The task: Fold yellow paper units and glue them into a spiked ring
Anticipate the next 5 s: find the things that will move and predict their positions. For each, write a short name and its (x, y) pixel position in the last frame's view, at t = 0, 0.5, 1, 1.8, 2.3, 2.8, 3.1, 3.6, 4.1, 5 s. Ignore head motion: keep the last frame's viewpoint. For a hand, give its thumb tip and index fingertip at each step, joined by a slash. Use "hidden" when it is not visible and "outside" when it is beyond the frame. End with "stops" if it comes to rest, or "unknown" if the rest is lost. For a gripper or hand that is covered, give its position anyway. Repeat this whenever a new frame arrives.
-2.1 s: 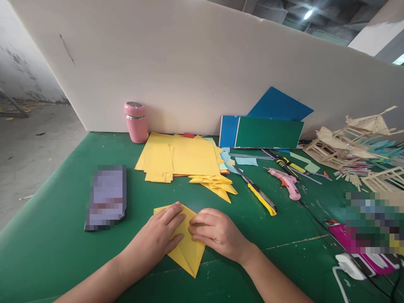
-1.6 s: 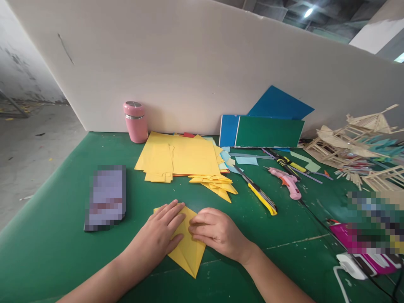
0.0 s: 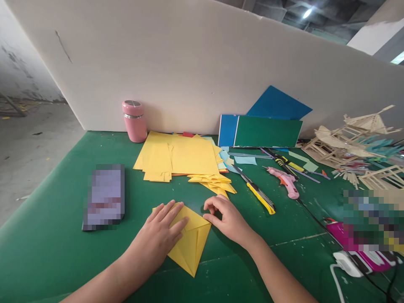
left hand: (180, 229)/(187, 219) (180, 228)/(188, 219) (179, 227)/(186, 217) (168, 211)/(167, 206) (179, 237)/(190, 229) (176, 249)/(193, 225) (178, 252)/(195, 227) (178, 253)/(195, 229) (178, 251)/(191, 231) (165, 231)/(175, 238)
right hand: (205, 213)/(205, 213) (205, 218)/(214, 223) (196, 216)/(181, 212) (186, 228)/(184, 213) (191, 224)/(183, 213) (191, 227)/(187, 226) (190, 227)/(188, 226) (191, 227)/(189, 228) (190, 229)/(188, 228) (187, 236)/(181, 224)

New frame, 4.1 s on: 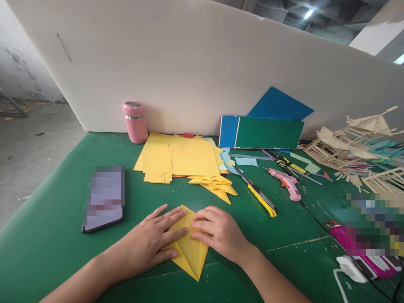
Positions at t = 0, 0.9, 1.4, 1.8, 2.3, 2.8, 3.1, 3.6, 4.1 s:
left hand: (178, 254)/(191, 233) (165, 234)/(175, 241) (161, 243)/(158, 261) (168, 246)/(157, 256) (183, 235)/(189, 224) (181, 234)/(193, 215) stops
right hand: (191, 232)/(189, 230) (188, 239)/(182, 226) (188, 239)/(182, 226) (188, 239)/(181, 227) (193, 223)/(187, 211) (207, 208)/(194, 207) (206, 208)/(193, 210) stops

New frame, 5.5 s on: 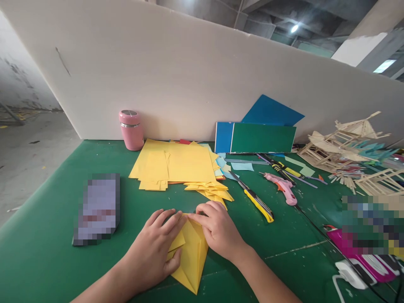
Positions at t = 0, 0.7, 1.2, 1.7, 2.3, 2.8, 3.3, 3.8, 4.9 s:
folded yellow paper unit: (190, 251) (190, 251) (190, 251) (189, 252) (182, 249) (179, 247) (178, 247) (180, 249) (179, 252)
left hand: (176, 245)/(191, 219) (177, 245)/(190, 222) (176, 244)/(188, 222) (175, 244)/(188, 223) (164, 221)/(174, 211) (163, 214)/(164, 204) (164, 214)/(163, 206) (167, 217)/(164, 213) (165, 215)/(162, 214)
right hand: (204, 218)/(184, 216) (197, 219)/(195, 217) (195, 216)/(192, 213) (193, 224)/(191, 225) (193, 227)/(182, 219) (194, 226)/(181, 212) (198, 227)/(184, 217) (199, 231)/(179, 226) (196, 238)/(175, 224)

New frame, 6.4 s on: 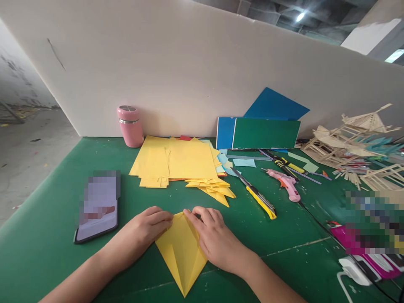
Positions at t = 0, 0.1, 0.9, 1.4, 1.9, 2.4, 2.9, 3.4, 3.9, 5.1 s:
folded yellow paper unit: (181, 250) (181, 250) (182, 251) (182, 251) (182, 251) (181, 250) (182, 250) (184, 252) (185, 249) (182, 230)
left hand: (166, 226)/(174, 230) (166, 225)/(175, 229) (165, 226)/(186, 221) (161, 224)/(185, 219) (161, 225)/(184, 220) (155, 226)/(164, 234) (167, 221)/(163, 220) (176, 234)/(175, 235) (174, 242)/(172, 236) (169, 221)/(166, 222)
right hand: (201, 233)/(182, 213) (201, 233)/(182, 212) (199, 231)/(182, 212) (201, 232)/(182, 213) (201, 231)/(182, 213) (201, 231)/(183, 211) (202, 232)/(184, 208) (201, 231)/(182, 213) (200, 221)/(187, 204) (195, 222)/(187, 221)

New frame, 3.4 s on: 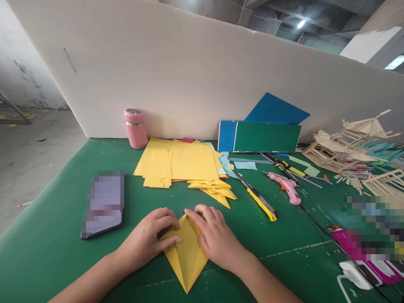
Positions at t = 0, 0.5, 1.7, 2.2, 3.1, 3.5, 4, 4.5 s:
folded yellow paper unit: (186, 250) (187, 248) (184, 228) (186, 237) (184, 237) (185, 237) (183, 236) (183, 222)
left hand: (179, 232)/(178, 233) (176, 241)/(174, 234) (173, 219)/(169, 220) (164, 234)/(176, 244) (180, 253)/(182, 224) (189, 272)/(185, 220) (178, 262)/(178, 238) (176, 235)/(176, 236)
right hand: (202, 231)/(184, 212) (202, 220)/(189, 204) (197, 220)/(190, 220) (210, 225)/(194, 233) (198, 226)/(187, 221) (202, 238)/(202, 245) (191, 260)/(187, 236) (195, 238)/(191, 233)

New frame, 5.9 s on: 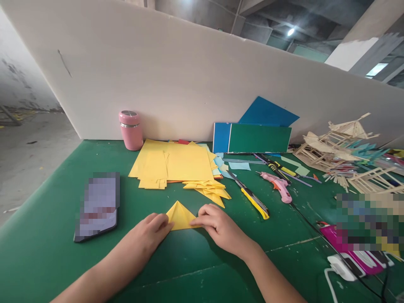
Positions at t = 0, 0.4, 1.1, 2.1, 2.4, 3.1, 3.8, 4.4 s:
left hand: (152, 233)/(176, 229) (168, 250)/(181, 231) (174, 208)/(172, 206) (169, 210)/(168, 220) (168, 214)/(168, 224) (167, 221)/(172, 230) (161, 239)/(181, 225) (176, 228)/(177, 230)
right hand: (201, 221)/(188, 227) (196, 225)/(180, 230) (186, 217)/(182, 208) (189, 213)/(187, 218) (191, 213)/(187, 222) (192, 214)/(186, 221) (193, 218)/(181, 218) (184, 231)/(180, 222)

